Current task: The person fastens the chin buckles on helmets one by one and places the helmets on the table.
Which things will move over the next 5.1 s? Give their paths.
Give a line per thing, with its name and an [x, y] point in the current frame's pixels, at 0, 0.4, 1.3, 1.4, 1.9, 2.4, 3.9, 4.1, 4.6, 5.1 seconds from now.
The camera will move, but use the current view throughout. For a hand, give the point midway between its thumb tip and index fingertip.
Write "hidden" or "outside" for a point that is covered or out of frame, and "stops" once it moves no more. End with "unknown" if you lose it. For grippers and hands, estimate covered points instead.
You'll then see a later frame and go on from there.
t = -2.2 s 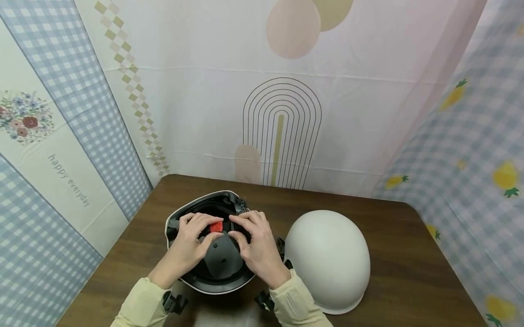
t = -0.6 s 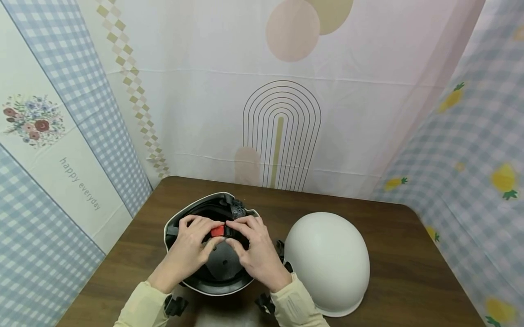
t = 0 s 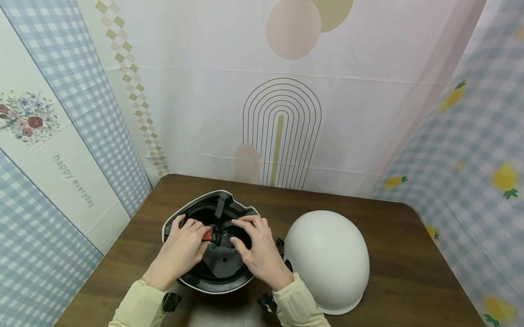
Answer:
left hand: [212, 235] [203, 225] [168, 225] [169, 224] [173, 223] [180, 221] [180, 221] [182, 220] [185, 216] [189, 212]
right hand: [233, 230] [229, 235] [187, 274] [187, 276] [186, 276] [192, 266] [206, 242] [206, 238] [215, 230] [227, 221]

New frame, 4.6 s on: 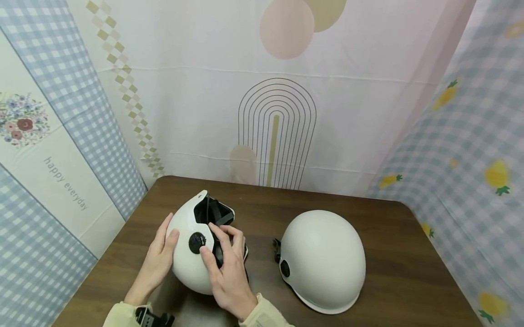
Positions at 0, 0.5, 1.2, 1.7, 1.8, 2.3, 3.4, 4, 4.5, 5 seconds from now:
white helmet: [206, 243] [204, 240] [210, 238] [213, 237] [215, 237] stops
left hand: [177, 221] [181, 216] [191, 212] [194, 212] stops
right hand: [207, 236] [219, 227] [237, 216] [244, 214] [246, 213] [254, 213] [258, 214] [258, 215] [256, 216] [252, 211]

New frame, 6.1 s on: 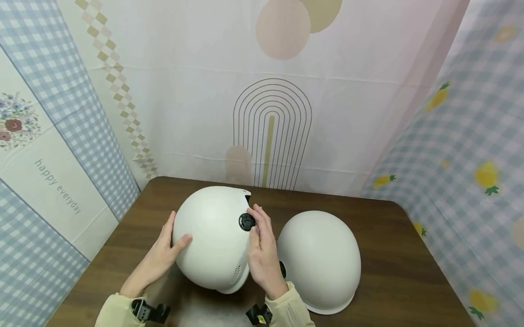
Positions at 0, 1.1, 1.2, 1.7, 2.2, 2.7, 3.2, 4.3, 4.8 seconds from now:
white helmet: [213, 239] [214, 243] [214, 243] [216, 243] [215, 245] [215, 246] [217, 246] stops
right hand: [251, 215] [248, 217] [249, 218] [250, 218] [251, 220] [252, 221] [255, 223] stops

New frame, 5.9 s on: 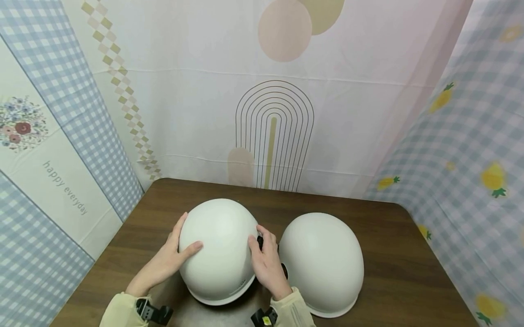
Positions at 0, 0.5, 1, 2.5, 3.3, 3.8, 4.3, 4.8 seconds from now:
left hand: [195, 226] [197, 226] [198, 226] [201, 227] [205, 229] stops

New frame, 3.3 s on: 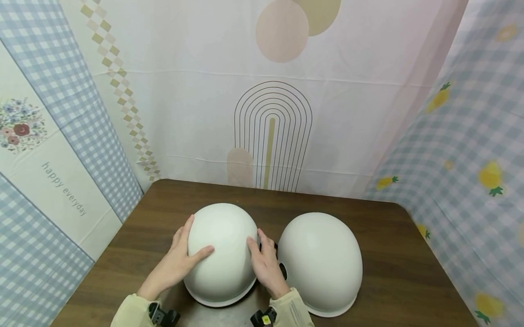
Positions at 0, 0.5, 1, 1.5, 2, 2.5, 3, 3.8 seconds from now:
left hand: [204, 229] [207, 229] [207, 229] [205, 230] [206, 230] [204, 227] [213, 222] [295, 234]
right hand: [255, 231] [255, 233] [255, 232] [253, 232] [253, 235] [266, 232] [313, 225] [373, 239]

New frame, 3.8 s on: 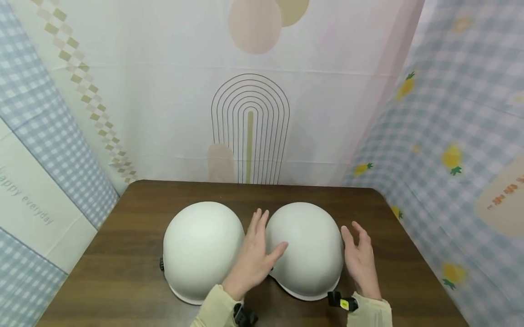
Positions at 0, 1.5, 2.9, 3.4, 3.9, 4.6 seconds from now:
white helmet: [305, 251] [305, 250] [308, 249] [311, 248] [312, 248] [316, 248]
left hand: [279, 225] [289, 226] [291, 225] [290, 225] [296, 224] [296, 224]
right hand: [352, 224] [339, 231] [343, 228] [344, 228] [346, 228] [348, 226]

